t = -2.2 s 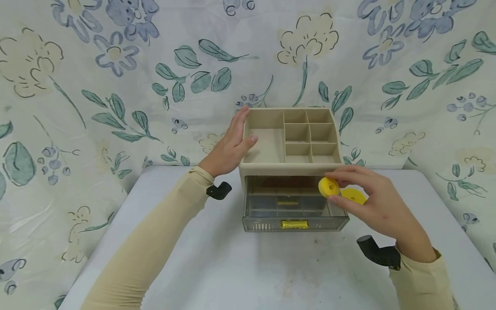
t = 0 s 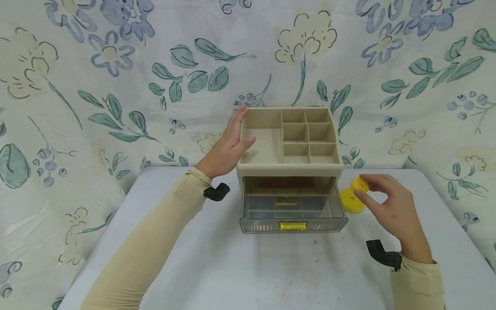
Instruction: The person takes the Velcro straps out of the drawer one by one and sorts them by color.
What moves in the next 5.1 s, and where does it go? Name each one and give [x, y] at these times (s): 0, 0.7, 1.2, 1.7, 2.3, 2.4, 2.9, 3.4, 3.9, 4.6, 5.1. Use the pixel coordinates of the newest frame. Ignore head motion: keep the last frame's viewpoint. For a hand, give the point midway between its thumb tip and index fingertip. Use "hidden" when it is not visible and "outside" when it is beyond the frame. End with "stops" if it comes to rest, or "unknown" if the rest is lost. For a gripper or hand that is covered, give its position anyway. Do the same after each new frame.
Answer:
small yellow Velcro roll: [360, 185] [365, 188] [369, 191] [372, 194] [375, 198] [376, 199] [374, 201] stops
right hand: [344, 183] [350, 186] [352, 188] [357, 191] [361, 196] [361, 197] [360, 199] [360, 201] [360, 200] [359, 188] [357, 182]

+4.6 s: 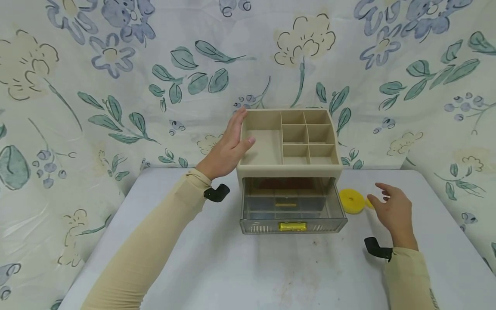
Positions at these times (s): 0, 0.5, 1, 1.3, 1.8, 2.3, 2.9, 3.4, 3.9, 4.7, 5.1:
right hand: [358, 189] [356, 182] [349, 179] [344, 182] [335, 191] [323, 202] [321, 210] [322, 210] [309, 219] [289, 225] [287, 218]

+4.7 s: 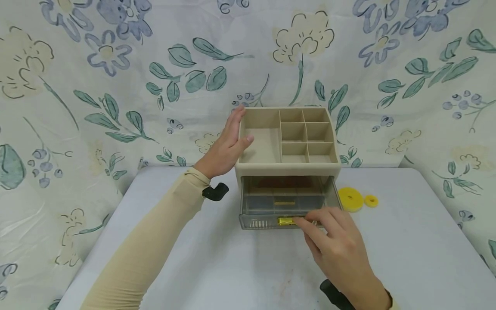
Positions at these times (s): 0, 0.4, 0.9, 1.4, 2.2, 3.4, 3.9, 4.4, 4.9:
clear drawer with yellow handle: [290, 203] [289, 201] [290, 197] [289, 195] [288, 189] [286, 182] stops
right hand: [287, 223] [286, 217] [284, 208] [284, 204] [283, 192] [284, 184] [285, 194] [280, 199] [279, 202]

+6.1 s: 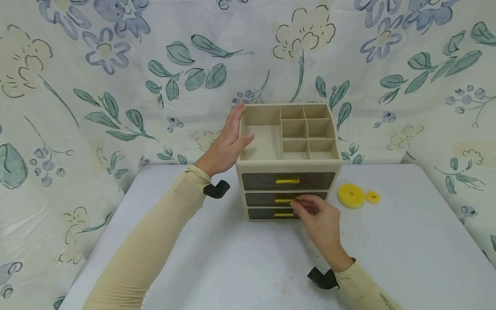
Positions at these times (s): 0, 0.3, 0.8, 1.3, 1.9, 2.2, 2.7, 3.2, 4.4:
clear drawer with yellow handle: [285, 200] [285, 200] [285, 200] [285, 204] [287, 207] [288, 209] [288, 212] [289, 216] [289, 222]
right hand: [280, 202] [278, 201] [277, 202] [278, 207] [279, 214] [280, 217] [282, 225] [283, 232] [284, 244]

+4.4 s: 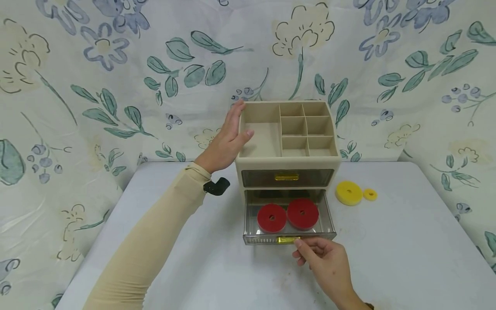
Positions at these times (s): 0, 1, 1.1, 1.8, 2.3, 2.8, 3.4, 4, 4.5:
right hand: [283, 241] [286, 241] [288, 241] [297, 236] [302, 224] [297, 212] [291, 204] [285, 212] [284, 214]

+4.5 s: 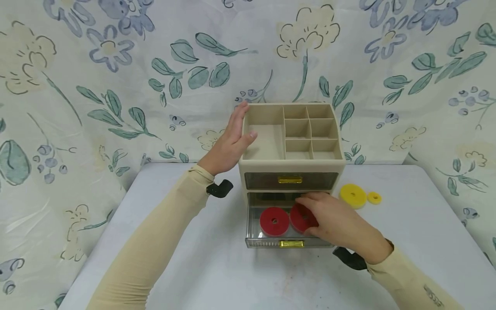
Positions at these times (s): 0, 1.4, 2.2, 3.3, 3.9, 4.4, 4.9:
large red Velcro roll: [305, 217] [304, 216] [307, 214] [319, 213] [331, 213] [342, 211] [354, 207]
right hand: [288, 217] [289, 218] [291, 216] [302, 213] [313, 213] [325, 211] [338, 206]

